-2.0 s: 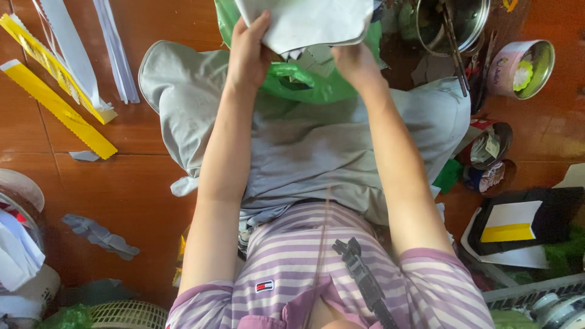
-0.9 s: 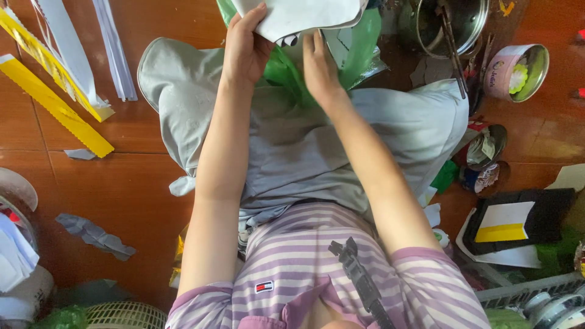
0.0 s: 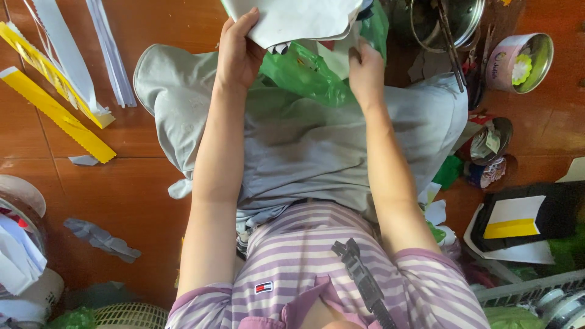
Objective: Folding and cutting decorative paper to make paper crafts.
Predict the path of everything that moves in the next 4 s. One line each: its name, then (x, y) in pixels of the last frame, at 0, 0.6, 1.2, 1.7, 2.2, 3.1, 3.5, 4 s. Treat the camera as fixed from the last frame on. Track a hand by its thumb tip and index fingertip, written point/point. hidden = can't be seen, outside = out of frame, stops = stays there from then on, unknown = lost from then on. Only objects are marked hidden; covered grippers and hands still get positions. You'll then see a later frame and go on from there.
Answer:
green plastic bag: (309, 69) (308, 65) (305, 72) (304, 77) (293, 77) (302, 82) (303, 81) (298, 64)
stack of large white paper sheets: (300, 18) (296, 18) (300, 22) (298, 24) (297, 27) (303, 29) (305, 32) (302, 41)
red and white paper sheet: (338, 57) (299, 76) (309, 93) (284, 80) (293, 78) (309, 76) (309, 86) (287, 123)
left hand: (251, 9)/(262, 9) (249, 5)/(259, 5) (258, 10)/(267, 8) (256, 10)/(265, 8) (255, 13)/(262, 10) (257, 14)/(266, 11) (257, 16)/(266, 13) (273, 33)/(274, 20)
right hand: (352, 48)/(352, 39) (306, 97)/(302, 102) (304, 121)/(290, 112) (310, 94)/(292, 69) (295, 28)/(292, 23) (318, 89)/(330, 84) (316, 108)/(317, 92) (312, 147)/(304, 136)

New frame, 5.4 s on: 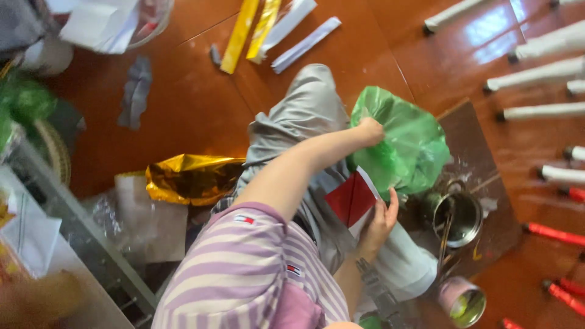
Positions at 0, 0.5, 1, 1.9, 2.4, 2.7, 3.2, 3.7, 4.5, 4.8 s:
green plastic bag: (400, 142) (314, 112) (68, 27) (189, 68) stops
red and white paper sheet: (356, 201) (367, 196) (359, 187) (379, 187) (384, 187) (386, 181) (393, 174) (406, 178) (377, 197) (380, 199)
right hand: (377, 201)/(391, 188) (388, 199)/(393, 190) (385, 194)/(390, 183) (394, 189)/(403, 182) (415, 196)/(412, 195) (420, 195)/(420, 193) (406, 190)/(402, 190) (413, 187)/(435, 182) (396, 203)/(398, 204) (397, 205)/(394, 201)

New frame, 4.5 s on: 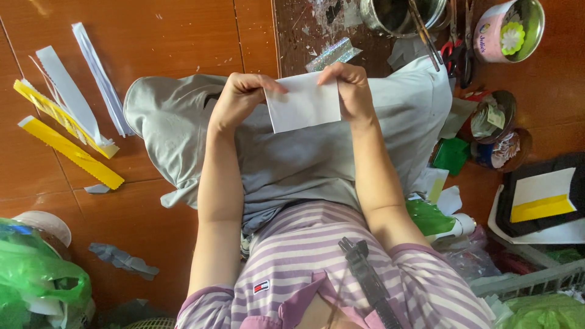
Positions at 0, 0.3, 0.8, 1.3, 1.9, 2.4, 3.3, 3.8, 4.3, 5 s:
red and white paper sheet: (303, 102) (307, 100) (306, 107) (310, 107) (313, 94) (309, 93) (291, 77) (295, 81) (301, 99) (302, 106)
left hand: (266, 96)/(280, 92) (269, 95)/(281, 93) (297, 94)/(297, 94) (286, 94)/(284, 101) (284, 87)/(295, 71) (281, 83)/(290, 73) (277, 80)/(280, 69) (281, 88)/(287, 88) (271, 106)/(280, 107) (304, 113)/(309, 115)
right hand: (326, 81)/(323, 83) (332, 78)/(321, 83) (324, 83)/(311, 86) (312, 86)/(315, 89) (322, 72)/(327, 76) (321, 70)/(327, 72) (307, 70)/(304, 70) (311, 75)/(308, 70) (321, 93)/(320, 95) (326, 75)/(313, 60)

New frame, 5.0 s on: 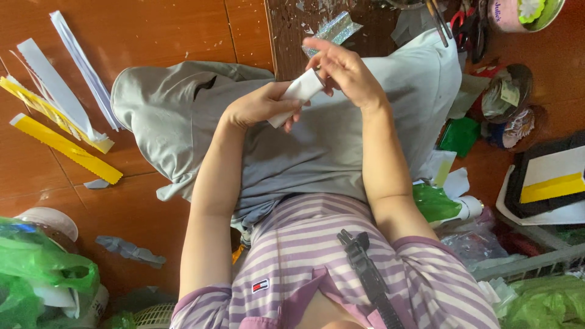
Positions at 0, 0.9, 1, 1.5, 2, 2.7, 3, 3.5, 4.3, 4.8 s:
red and white paper sheet: (298, 95) (290, 86) (290, 84) (265, 82) (272, 81) (296, 63) (306, 58) (308, 58) (288, 62) (249, 27)
silver holographic foil piece: (335, 32) (335, 32) (335, 32) (335, 32) (335, 32) (335, 32) (335, 32) (335, 32) (335, 32) (311, 47)
left hand: (300, 103)/(306, 104) (294, 83)/(304, 97) (291, 80)/(304, 95) (267, 87)/(276, 97) (269, 86)/(276, 99) (288, 70)/(295, 85) (289, 70)/(297, 88) (301, 77)/(301, 83) (272, 69)/(274, 80) (233, 44)/(243, 59)
right hand: (322, 60)/(307, 45) (298, 75)/(298, 74) (299, 74)/(298, 75) (276, 67)/(279, 69) (258, 79)/(256, 77) (285, 60)/(277, 57) (299, 46)/(299, 46) (304, 46)/(302, 49) (305, 53)/(315, 64) (303, 21)/(303, 19)

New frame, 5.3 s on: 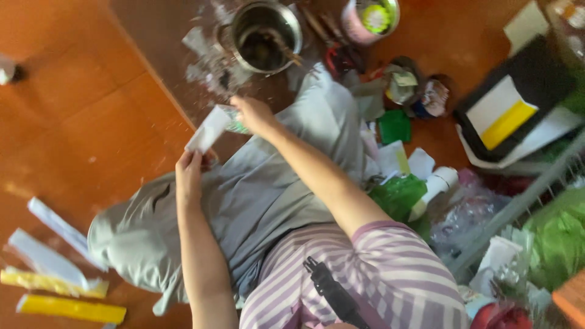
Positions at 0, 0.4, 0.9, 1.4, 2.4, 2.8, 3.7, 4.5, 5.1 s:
red and white paper sheet: (209, 131) (215, 160) (195, 165) (176, 159) (202, 127) (197, 122) (231, 132) (203, 105) (183, 123)
silver holographic foil piece: (236, 120) (208, 142) (194, 154) (178, 148) (199, 116) (190, 121) (218, 139) (202, 111) (185, 124)
red-handled scissors: (329, 49) (329, 49) (329, 49) (329, 49) (329, 49) (329, 49) (329, 49) (329, 49) (338, 35)
left hand: (199, 150)/(207, 152) (195, 169)/(200, 163) (174, 164)/(180, 165) (160, 158)/(143, 151) (207, 125)/(203, 115) (206, 124)/(208, 117) (227, 135)/(232, 142) (219, 125)/(225, 121) (195, 131)/(197, 130)
right hand: (239, 115)/(235, 107) (212, 145)/(215, 137) (197, 165)/(176, 150) (190, 168)/(173, 140) (214, 114)/(219, 115) (212, 125)/(213, 117) (221, 118)/(231, 118) (226, 99)/(228, 99) (305, 24)/(302, 28)

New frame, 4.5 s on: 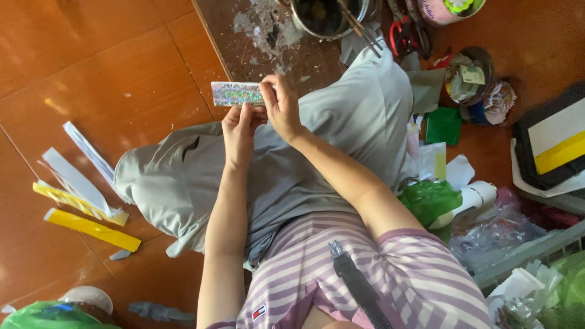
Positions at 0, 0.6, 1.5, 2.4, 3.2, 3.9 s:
red and white paper sheet: (238, 85) (214, 100) (223, 97) (228, 86) (163, 108) (198, 102)
silver holographic foil piece: (239, 94) (215, 109) (223, 105) (230, 91) (164, 111) (198, 105)
red-handled scissors: (400, 26) (400, 21) (399, 18) (320, 97) (241, 148) (235, 137)
left hand: (250, 108)/(257, 105) (224, 110)/(227, 110) (231, 107)/(233, 107) (235, 97)/(242, 90) (172, 114)/(176, 107) (209, 109)/(212, 106)
right hand: (263, 83)/(264, 83) (362, 14)/(358, 18) (397, 46)/(403, 44) (345, 87)/(325, 87) (252, 150)/(248, 143) (242, 147)/(243, 140)

